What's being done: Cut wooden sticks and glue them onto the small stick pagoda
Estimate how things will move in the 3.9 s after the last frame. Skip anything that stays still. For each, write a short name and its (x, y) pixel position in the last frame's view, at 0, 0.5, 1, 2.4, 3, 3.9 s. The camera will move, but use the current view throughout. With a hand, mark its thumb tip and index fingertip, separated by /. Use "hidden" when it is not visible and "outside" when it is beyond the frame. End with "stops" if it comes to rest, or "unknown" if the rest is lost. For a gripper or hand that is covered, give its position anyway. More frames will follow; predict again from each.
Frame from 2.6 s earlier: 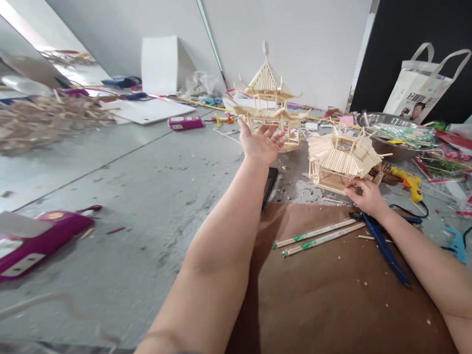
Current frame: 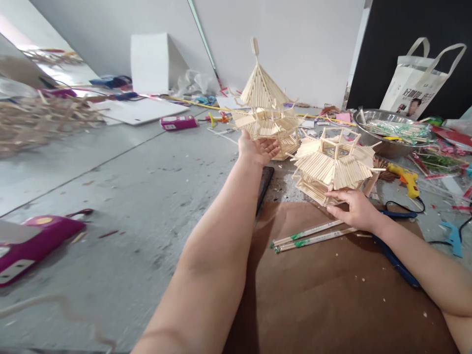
wooden chopstick: (319, 238) (319, 238) (319, 238) (353, 225) (361, 218) (365, 212)
wooden chopstick: (319, 240) (319, 240) (319, 240) (354, 227) (363, 219) (365, 214)
clear and green chopstick wrapper: (311, 241) (311, 241) (311, 241) (347, 229) (346, 238) (355, 220)
left hand: (240, 129)/(270, 132) (243, 134)/(270, 139) (235, 131)/(240, 130) (341, 233)/(337, 235) (360, 226)/(354, 236) (359, 221)/(355, 233)
right hand: (329, 208)/(322, 196) (358, 214)/(356, 209) (367, 222)/(366, 211) (367, 222)/(360, 211) (380, 191)/(374, 195) (368, 209)/(364, 214)

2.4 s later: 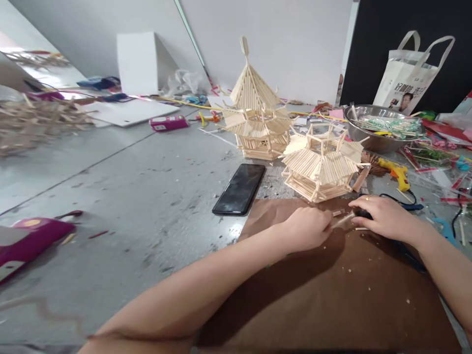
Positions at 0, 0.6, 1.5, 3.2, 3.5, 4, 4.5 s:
wooden chopstick: (341, 220) (345, 212) (349, 207) (396, 166) (348, 149) (338, 119) (228, 101)
wooden chopstick: (341, 222) (347, 213) (350, 209) (398, 168) (350, 151) (338, 121) (241, 104)
clear and green chopstick wrapper: (336, 224) (332, 233) (341, 214) (318, 240) stops
left hand: (328, 228)/(326, 230) (346, 221)/(340, 231) (344, 215)/(341, 227) (330, 234)/(329, 233) (333, 155)/(335, 155) (311, 141)/(311, 153) (251, 134)/(247, 146)
right hand: (354, 216)/(349, 206) (364, 185)/(360, 190) (351, 203)/(349, 209) (450, 110)/(428, 126) (394, 82)/(374, 112) (384, 112)/(367, 124) (384, 164)/(381, 163)

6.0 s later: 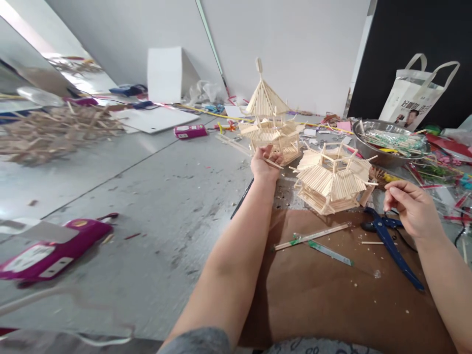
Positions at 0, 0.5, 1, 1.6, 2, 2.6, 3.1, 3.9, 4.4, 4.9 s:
wooden chopstick: (270, 160) (272, 151) (274, 153) (263, 152) (261, 153) (269, 151) (268, 151) (276, 148) (276, 153) hidden
wooden chopstick: (270, 163) (272, 154) (274, 156) (263, 155) (261, 156) (269, 154) (268, 154) (276, 151) (276, 155) hidden
left hand: (262, 147)/(265, 150) (261, 135)/(269, 138) (262, 136)/(271, 139) (256, 139)/(266, 140) (255, 140)/(263, 142) (260, 136)/(271, 136) (259, 139)/(269, 137) (265, 132)/(277, 129) (271, 139)/(280, 136) unknown
right hand: (390, 190)/(387, 189) (386, 193)/(383, 192) (337, 251)/(339, 257) (327, 275)/(329, 275) (327, 275)/(327, 275) (326, 275)/(327, 275) (327, 274)/(326, 275) (327, 273)/(328, 273) (340, 233)/(341, 235) (356, 201)/(357, 200)

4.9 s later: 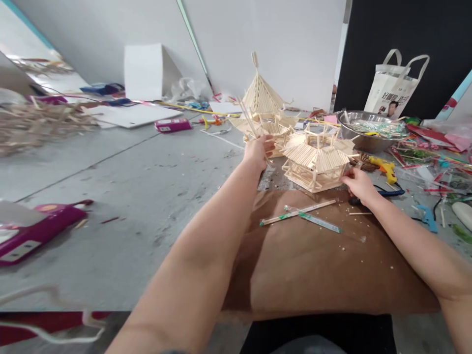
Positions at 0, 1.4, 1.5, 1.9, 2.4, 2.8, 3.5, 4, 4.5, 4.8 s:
unfinished open-top stick pagoda: (317, 159) (329, 171) (338, 190) (337, 244) (323, 208) (322, 214) (314, 226) stops
wooden chopstick: hidden (250, 157) (244, 179) (226, 252) (247, 195) (222, 160) (371, 90) (361, 138) (362, 165) (357, 177)
wooden chopstick: hidden (253, 157) (248, 178) (232, 251) (251, 195) (226, 161) (403, 128) (353, 156) (334, 151) (332, 162)
right hand: (341, 178)/(343, 177) (367, 175)/(373, 173) (379, 192)/(389, 188) (390, 239)/(398, 232) (360, 217)/(362, 208) (372, 231)/(369, 225) (347, 153)/(341, 149) (356, 134)/(352, 152) (327, 133)/(326, 144) (324, 142)/(324, 152)

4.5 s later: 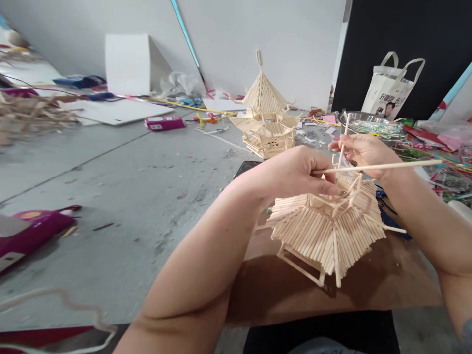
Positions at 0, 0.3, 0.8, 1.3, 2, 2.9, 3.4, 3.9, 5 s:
wooden chopstick: (376, 167) (371, 179) (371, 180) (367, 176) (367, 203) (373, 194) (372, 194) (374, 167) (375, 178)
wooden chopstick: (342, 152) (342, 164) (340, 160) (338, 165) (337, 170) (339, 167) (339, 166) stops
left hand: (336, 192)/(329, 193) (335, 200)/(326, 199) (333, 200)/(326, 197) (331, 197)/(329, 192) (328, 204)/(346, 198) (337, 199)/(346, 198) (338, 200)/(345, 201) (335, 184)/(327, 197) (335, 200)/(342, 207)
right hand: (336, 135)/(334, 146) (334, 144)/(333, 153) (334, 143)/(333, 153) (332, 149)/(330, 157) (330, 155)/(333, 165) (330, 155)/(332, 164) (331, 155)/(331, 164) (334, 154)/(333, 163) (344, 158)/(334, 163)

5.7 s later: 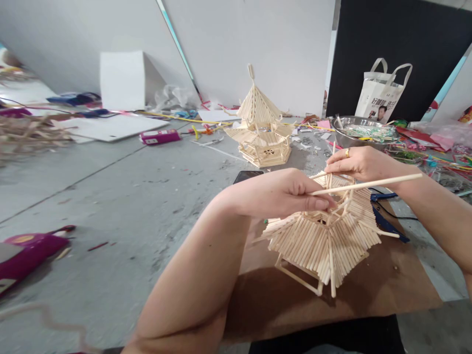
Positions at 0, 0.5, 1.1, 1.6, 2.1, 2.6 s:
wooden chopstick: (365, 185) (365, 184) (364, 183) (354, 165) (335, 138) (329, 132)
left hand: (327, 211)/(339, 216) (327, 209)/(339, 216) (327, 208)/(341, 215) (320, 199)/(334, 199) (311, 176)/(317, 188) (309, 164)/(308, 180)
right hand: (333, 179)/(325, 179) (333, 180)/(322, 183) (334, 178)/(327, 181) (337, 174)/(326, 179) (337, 174)/(327, 176) (342, 168)/(327, 174)

